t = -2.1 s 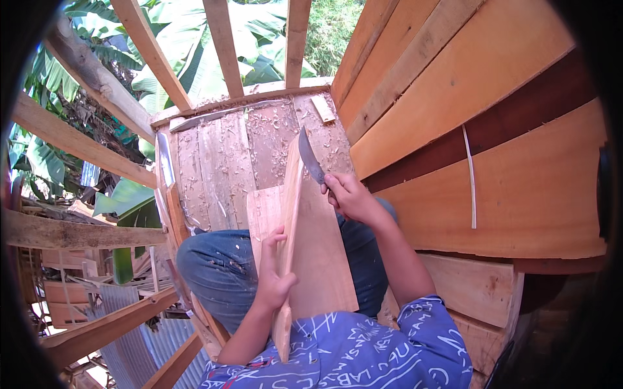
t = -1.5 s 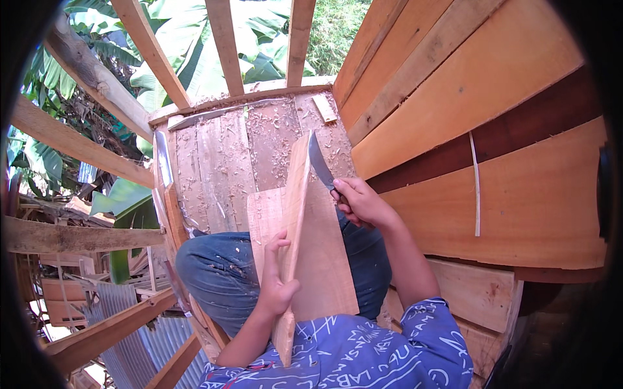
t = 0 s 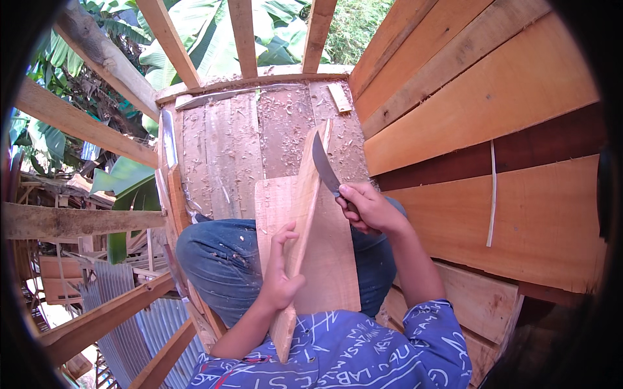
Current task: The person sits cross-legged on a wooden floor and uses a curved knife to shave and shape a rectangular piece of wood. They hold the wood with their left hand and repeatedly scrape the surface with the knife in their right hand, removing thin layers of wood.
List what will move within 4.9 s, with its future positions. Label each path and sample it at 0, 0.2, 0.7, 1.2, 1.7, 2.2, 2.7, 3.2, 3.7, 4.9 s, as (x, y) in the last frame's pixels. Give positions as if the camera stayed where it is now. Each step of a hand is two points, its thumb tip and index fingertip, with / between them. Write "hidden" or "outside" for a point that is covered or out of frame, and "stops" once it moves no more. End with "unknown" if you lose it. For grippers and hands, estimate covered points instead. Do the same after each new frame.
curved knife: (329, 175) (334, 175) (330, 169) (332, 183) (310, 194) (397, 172) (328, 216) (342, 204) (337, 202) (319, 208)
narrow wooden plank: hidden (302, 230) (296, 230) (300, 233) (298, 233) (302, 242) (309, 232) (309, 249) (300, 250) (294, 248)
right hand: (341, 189)/(347, 208) (347, 183)/(353, 203) (345, 176)/(347, 195) (343, 192)/(347, 211) (334, 195)/(340, 214) (395, 180)/(388, 203) (349, 216)/(361, 220) (353, 211)/(370, 218) (341, 213)/(352, 221) (324, 221)/(338, 225)

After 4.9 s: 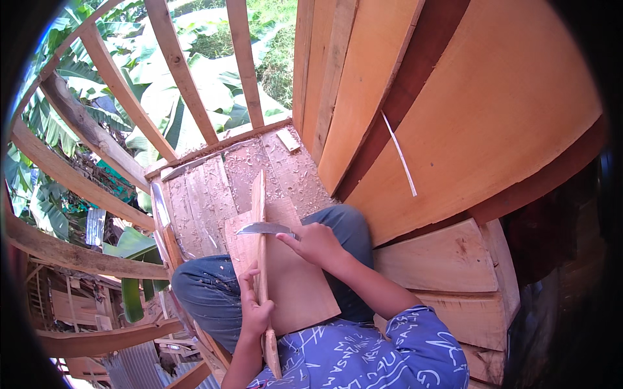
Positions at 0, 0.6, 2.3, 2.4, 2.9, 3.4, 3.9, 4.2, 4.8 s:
curved knife: (274, 229) (275, 234) (289, 234) (288, 218) (284, 213) (287, 240) (291, 221) (298, 208) (314, 197)
narrow wooden plank: (261, 265) (263, 265) (267, 260) (265, 258) (263, 263) (264, 259) (267, 256) stops
right hand: (280, 236)/(299, 241) (282, 243)/(300, 244) (290, 240)/(310, 241) (287, 233)/(308, 234) (287, 228)/(303, 232) (288, 229)/(308, 233) (292, 228)/(311, 238) (302, 206)/(325, 211) (315, 204)/(336, 217)

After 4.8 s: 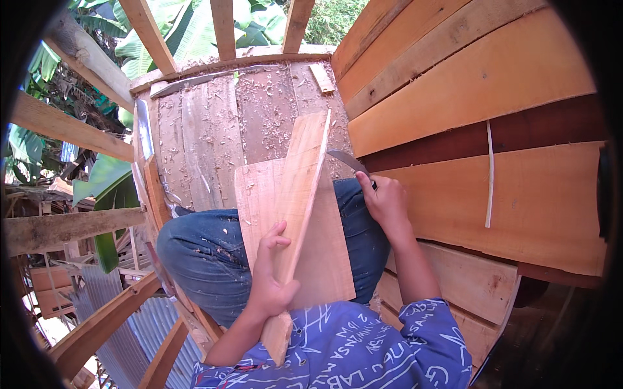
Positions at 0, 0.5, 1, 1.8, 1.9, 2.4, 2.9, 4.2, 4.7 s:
curved knife: (353, 163) (322, 191) (330, 179) (318, 188) (316, 186) (316, 125) (319, 130) (336, 189) (311, 201)
narrow wooden plank: (294, 229) (290, 225) (291, 236) (290, 246) (289, 246) (271, 241) (269, 231) (281, 189) (271, 200)
wide wooden board: (309, 238) (309, 238) (309, 238) (309, 238) (309, 238) (291, 235) (293, 232) (305, 235) (305, 235)
left hand: (290, 279)/(286, 243) (291, 279)/(287, 243) (296, 281)/(289, 248) (295, 285)/(293, 256) (293, 285)/(292, 255) (276, 285)/(269, 251) (277, 273)/(269, 234) (286, 260)/(278, 223) (282, 265)/(281, 230)
right hand: (356, 174)/(370, 191) (338, 187)/(351, 199) (334, 193)/(341, 207) (320, 199)/(344, 201) (320, 196)/(343, 200) (313, 140)/(318, 145) (310, 145)/(313, 153) (325, 190)/(342, 207) (320, 208)/(326, 210)

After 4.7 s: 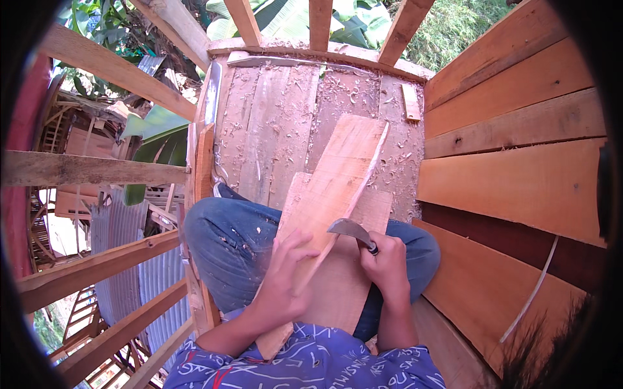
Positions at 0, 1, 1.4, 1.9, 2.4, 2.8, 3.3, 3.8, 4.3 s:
curved knife: (358, 231) (414, 192) (375, 219) (383, 200) (379, 190) (436, 175) (412, 213) (397, 213) (354, 254)
narrow wooden plank: (318, 220) (324, 228) (320, 228) (314, 223) (308, 225) (300, 237) (326, 253) (330, 238) (309, 250)
left hand: (302, 286)/(316, 255) (317, 291)/(334, 264) (312, 290)/(330, 266) (314, 283)/(327, 266) (309, 277)/(318, 264) (292, 289)/(299, 276) (298, 298)/(320, 289) (283, 284)/(312, 267) (279, 307)/(299, 287)
right hand: (364, 243)/(369, 247) (421, 206)/(422, 218) (387, 225)/(392, 230) (397, 204)/(402, 212) (392, 194)/(399, 202) (429, 193)/(432, 201) (404, 224)/(401, 240) (398, 231)/(393, 245) (357, 265)/(377, 273)

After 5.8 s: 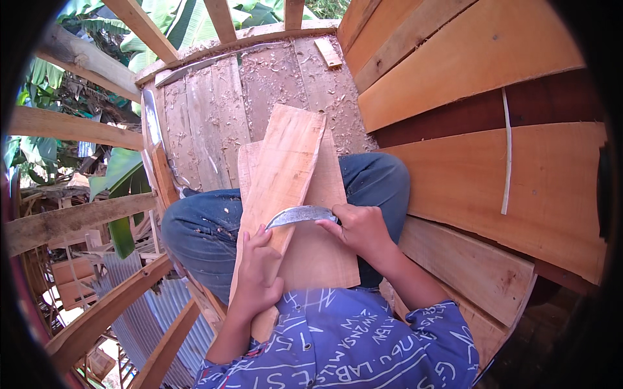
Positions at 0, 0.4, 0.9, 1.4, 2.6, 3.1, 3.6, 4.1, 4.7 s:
curved knife: (311, 213) (325, 193) (317, 197) (320, 186) (306, 203) (337, 147) (336, 156) (322, 181) (317, 178)
right hand: (323, 212)/(345, 211) (335, 200)/(355, 205) (320, 214)/(340, 215) (326, 198)/(346, 199) (316, 202)/(337, 202) (337, 170)/(348, 180) (340, 182)/(356, 192) (324, 199)/(343, 202) (323, 193)/(341, 196)

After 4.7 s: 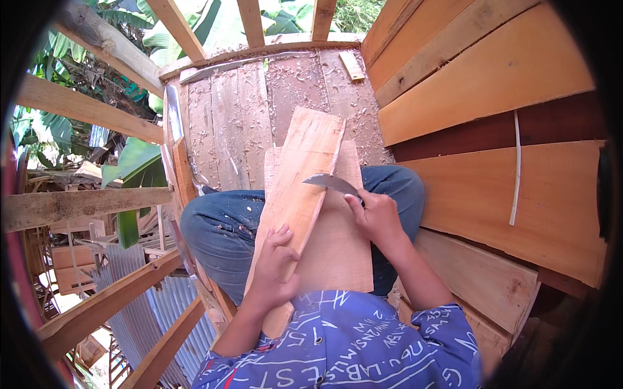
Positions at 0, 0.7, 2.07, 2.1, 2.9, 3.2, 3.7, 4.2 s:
curved knife: (340, 185) (324, 191) (353, 120) (353, 122) (344, 188) (340, 188) (339, 184) (366, 152)
narrow wooden plank: (294, 208) (284, 217) (274, 234) (274, 232) (293, 219) (293, 217) (291, 216) (288, 217)
wide wooden board: (325, 222) (325, 222) (314, 228) (314, 229) (334, 234) stops
left hand: (293, 272)/(295, 260) (282, 272)/(285, 260) (271, 285)/(272, 273) (271, 286)/(271, 273) (288, 279)/(295, 271) (291, 279)/(297, 270) (290, 278)/(293, 271) (286, 273)/(286, 267)
right hand: (345, 199)/(361, 204) (330, 208)/(344, 206) (344, 146)/(353, 148) (344, 147)/(353, 149) (345, 208)/(361, 213) (340, 210)/(357, 212) (342, 201)/(362, 205) (356, 181)/(368, 191)

